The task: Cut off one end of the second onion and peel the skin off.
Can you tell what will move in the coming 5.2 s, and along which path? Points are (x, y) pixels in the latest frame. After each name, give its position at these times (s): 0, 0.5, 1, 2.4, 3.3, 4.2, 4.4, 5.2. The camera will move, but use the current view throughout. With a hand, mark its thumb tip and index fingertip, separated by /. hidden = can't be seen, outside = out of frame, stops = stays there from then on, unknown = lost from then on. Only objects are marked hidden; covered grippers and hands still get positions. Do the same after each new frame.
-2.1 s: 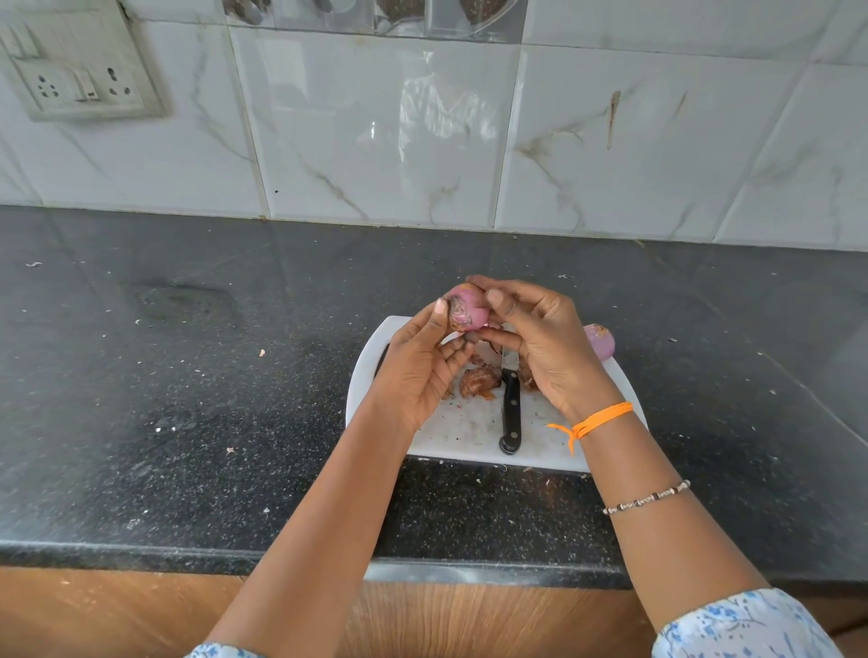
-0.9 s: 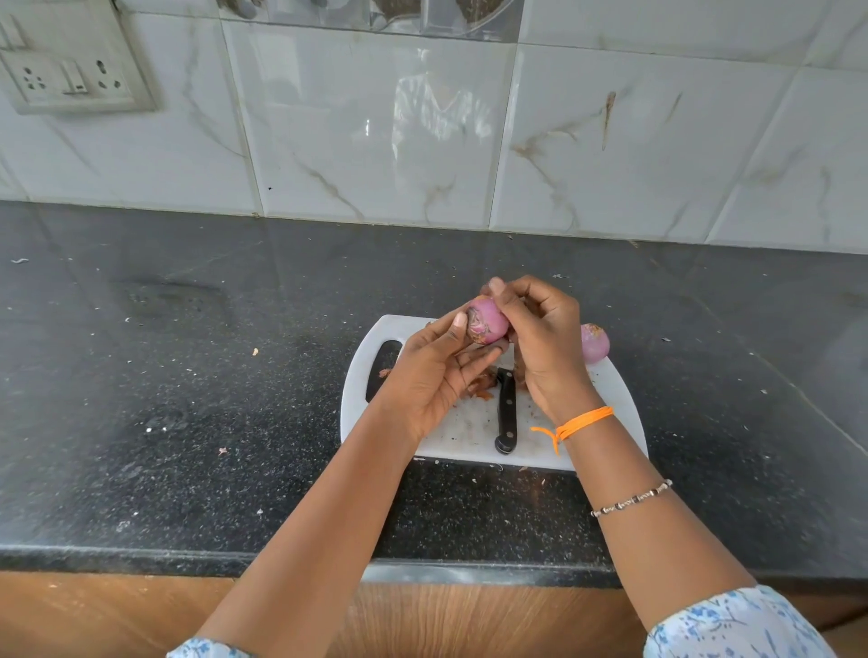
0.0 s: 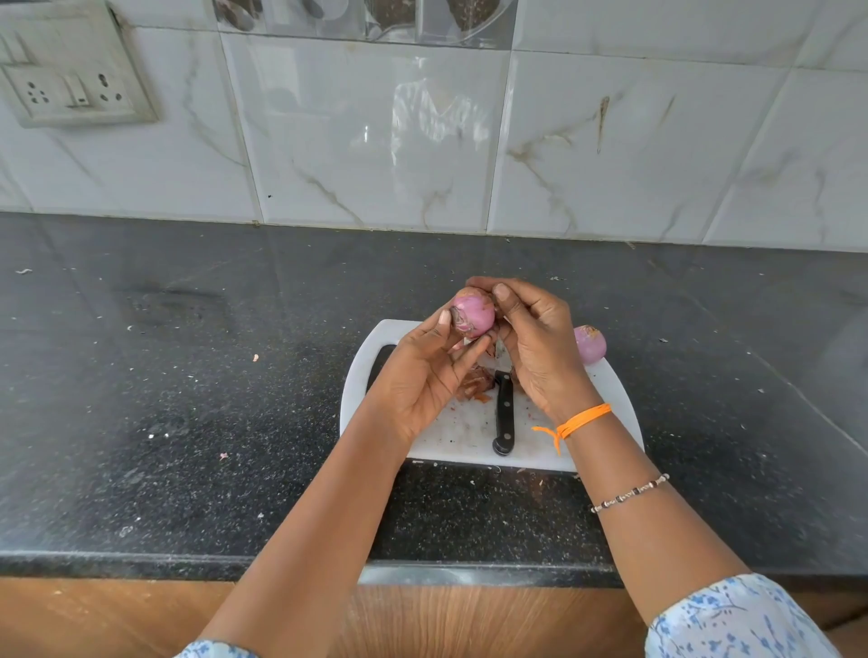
small red onion: (472, 312) (472, 318) (467, 320) (469, 314) (472, 328) (483, 330) (476, 324) (469, 323)
left hand: (450, 314)/(476, 303) (463, 313)/(472, 293) (468, 323)/(465, 297) (456, 313)/(478, 304) (459, 323)/(472, 304) (468, 327)/(478, 308) (462, 320)/(472, 302) (469, 325)/(472, 303)
right hand: (490, 288)/(471, 282) (493, 280)/(473, 295) (477, 303)/(482, 304) (473, 305)/(459, 289) (467, 312)/(463, 304) (484, 295)/(491, 315) (517, 278)/(495, 302) (499, 300)/(492, 309)

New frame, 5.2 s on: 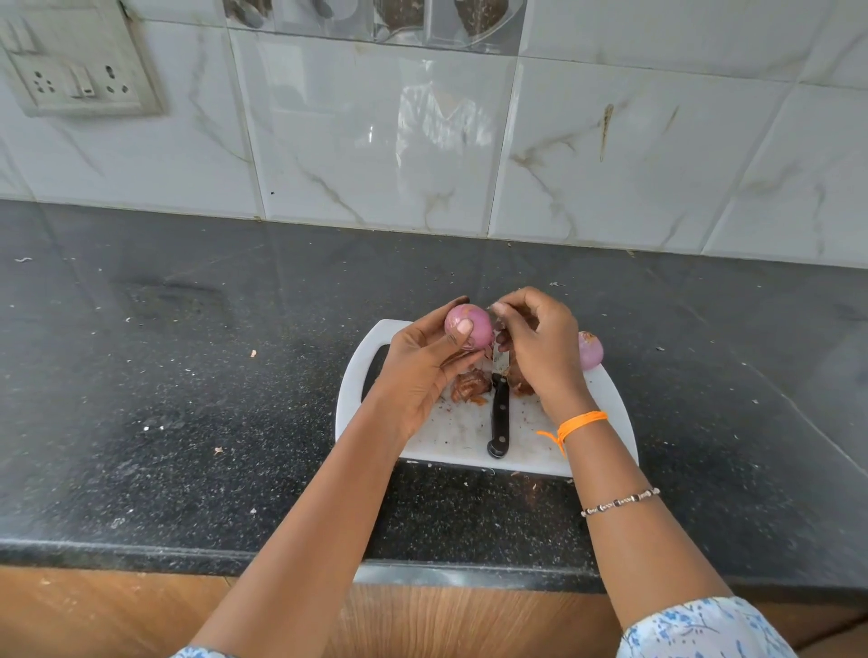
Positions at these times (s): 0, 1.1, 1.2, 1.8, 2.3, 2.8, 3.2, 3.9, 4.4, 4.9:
small red onion: (468, 326) (488, 342) (492, 344) (482, 336) (468, 332) (469, 330) (472, 325) (468, 319) (485, 336) (473, 323)
left hand: (468, 327)/(472, 305) (502, 354)/(496, 309) (503, 358)/(500, 310) (497, 359)/(489, 306) (488, 356)/(475, 310) (486, 354)/(473, 309) (477, 342)/(476, 303) (459, 320)/(475, 309) (484, 343)/(488, 311) (476, 340)/(472, 296)
right hand: (498, 303)/(491, 312) (484, 300)/(497, 329) (489, 296)/(498, 327) (475, 304)/(482, 328) (465, 325)/(472, 314) (468, 314)/(469, 313) (491, 306)/(482, 303) (470, 307)/(460, 297) (488, 294)/(487, 320) (466, 310)/(469, 308)

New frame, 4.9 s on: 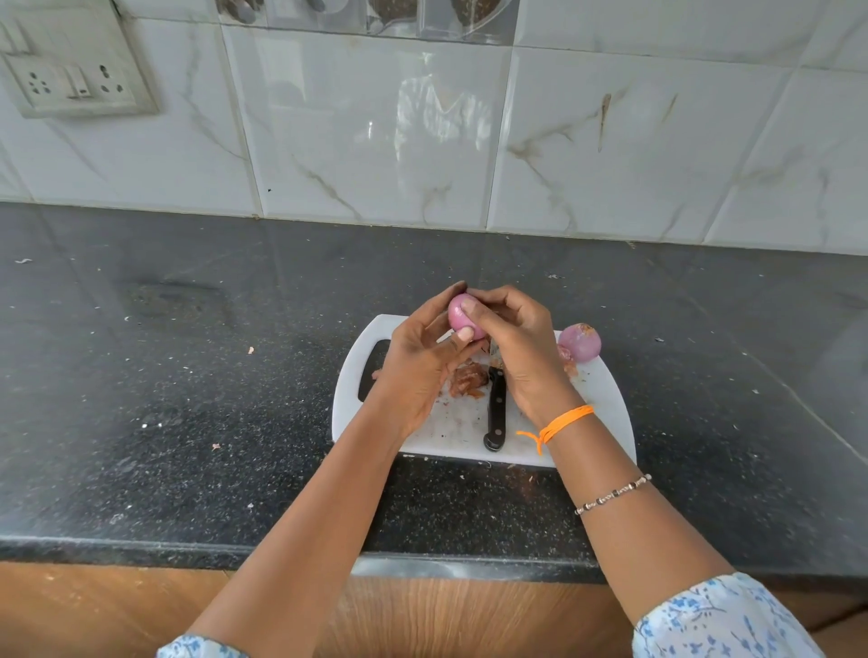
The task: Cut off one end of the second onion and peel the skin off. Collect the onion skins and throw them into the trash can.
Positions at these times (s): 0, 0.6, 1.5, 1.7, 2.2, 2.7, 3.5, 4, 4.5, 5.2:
small red onion: (468, 316) (472, 312) (470, 301) (471, 296) (472, 311) (470, 314) (472, 316) (516, 297) (610, 379) (614, 384)
left hand: (471, 333)/(467, 289) (472, 328)/(472, 286) (446, 316)/(449, 301) (419, 302)/(442, 295) (469, 313)/(464, 301) (501, 330)/(463, 290) (457, 308)/(466, 289) (456, 306)/(469, 342) (477, 331)/(483, 354) (449, 327)/(454, 347)
right hand: (461, 304)/(464, 302) (491, 305)/(480, 298) (469, 334)/(473, 284) (483, 306)/(469, 281) (492, 292)/(460, 318) (484, 299)/(453, 324) (484, 305)/(455, 326) (524, 295)/(516, 297) (604, 390)/(616, 359) (478, 396)/(491, 381)

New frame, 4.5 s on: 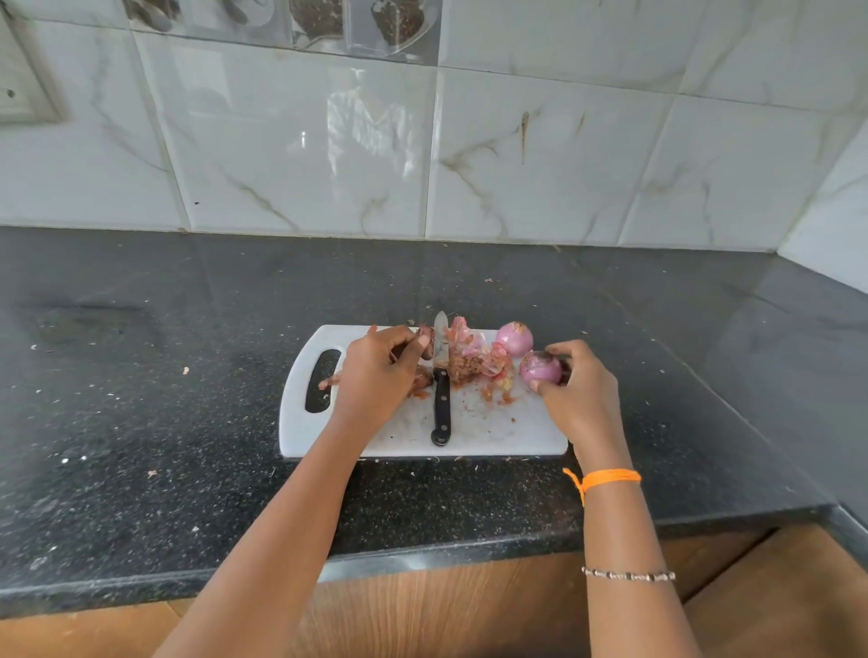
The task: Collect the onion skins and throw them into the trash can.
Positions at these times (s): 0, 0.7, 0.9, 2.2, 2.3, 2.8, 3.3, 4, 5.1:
black-handled knife: (441, 376) (441, 376) (440, 374) (487, 382) (467, 380) (468, 379) (483, 356) (492, 377) (492, 377)
pile of onion skins: (465, 364) (465, 364) (465, 364) (448, 364) (437, 363) (426, 367) (417, 370) (413, 383) (394, 392)
left hand: (419, 335)/(426, 356) (393, 333)/(399, 352) (378, 333)/(390, 352) (426, 351)/(423, 330) (423, 350)/(421, 326) (398, 349)/(406, 338) (356, 334)/(374, 324) (386, 318)/(391, 364) (250, 312)/(299, 310)
right hand: (538, 381)/(546, 352) (423, 395)/(435, 381) (429, 406)/(449, 372) (509, 417)/(498, 388) (488, 416)/(477, 387) (490, 411)/(481, 383) (494, 367)/(492, 345) (396, 353)/(379, 351) (325, 372)/(316, 363)

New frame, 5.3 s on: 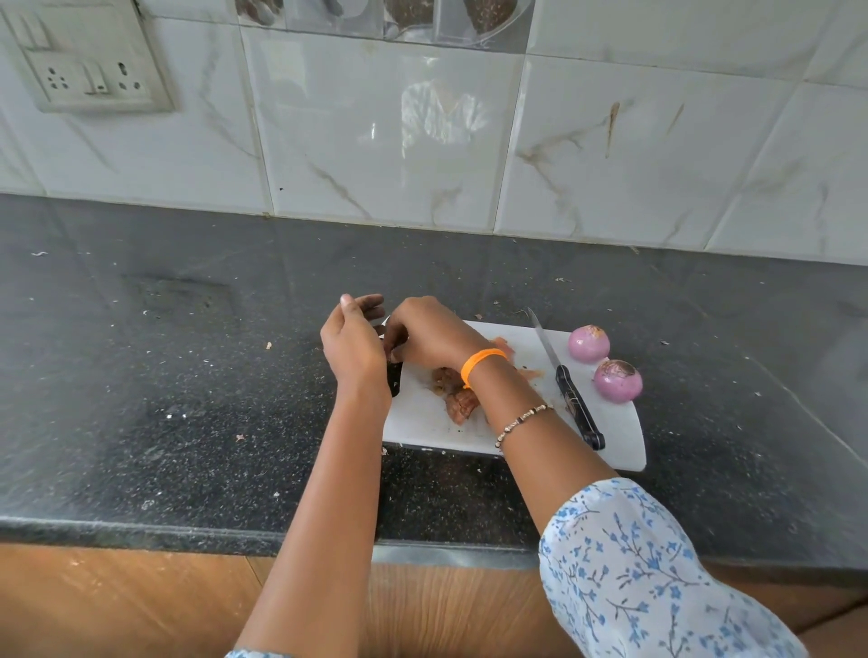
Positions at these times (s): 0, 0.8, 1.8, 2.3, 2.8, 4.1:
pile of onion skins: (458, 387) (488, 390) (475, 417) (482, 415) (483, 428) (287, 428)
left hand: (339, 297)/(381, 299) (453, 339)/(466, 331) (457, 415)/(432, 336) (504, 424)/(467, 328) (502, 443)/(471, 339) (277, 418)/(269, 419)
right hand: (396, 350)/(385, 351) (495, 350)/(474, 346) (518, 416)/(502, 349) (502, 408)/(485, 330) (508, 428)/(473, 338) (301, 385)/(298, 396)

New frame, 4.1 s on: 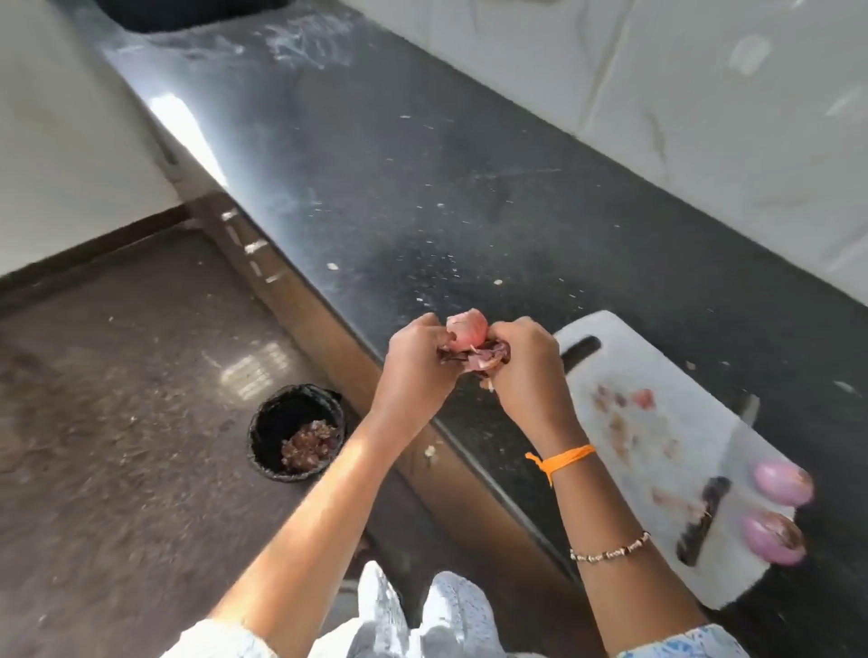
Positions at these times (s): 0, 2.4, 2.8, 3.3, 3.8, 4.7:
pile of onion skins: (473, 345) (307, 440) stops
small onion skin scraps: (627, 418) (627, 418) (627, 418) (609, 402) (630, 438) hidden
left hand: (466, 360)/(461, 361) (331, 274)/(333, 266) (506, 340)/(512, 336) (605, 396)/(616, 389) (629, 408)/(641, 413) (676, 426)/(668, 395)
right hand: (491, 348)/(485, 354) (338, 282)/(336, 273) (507, 340)/(508, 328) (614, 408)/(649, 372) (695, 518)/(721, 517) (622, 449)/(666, 417)

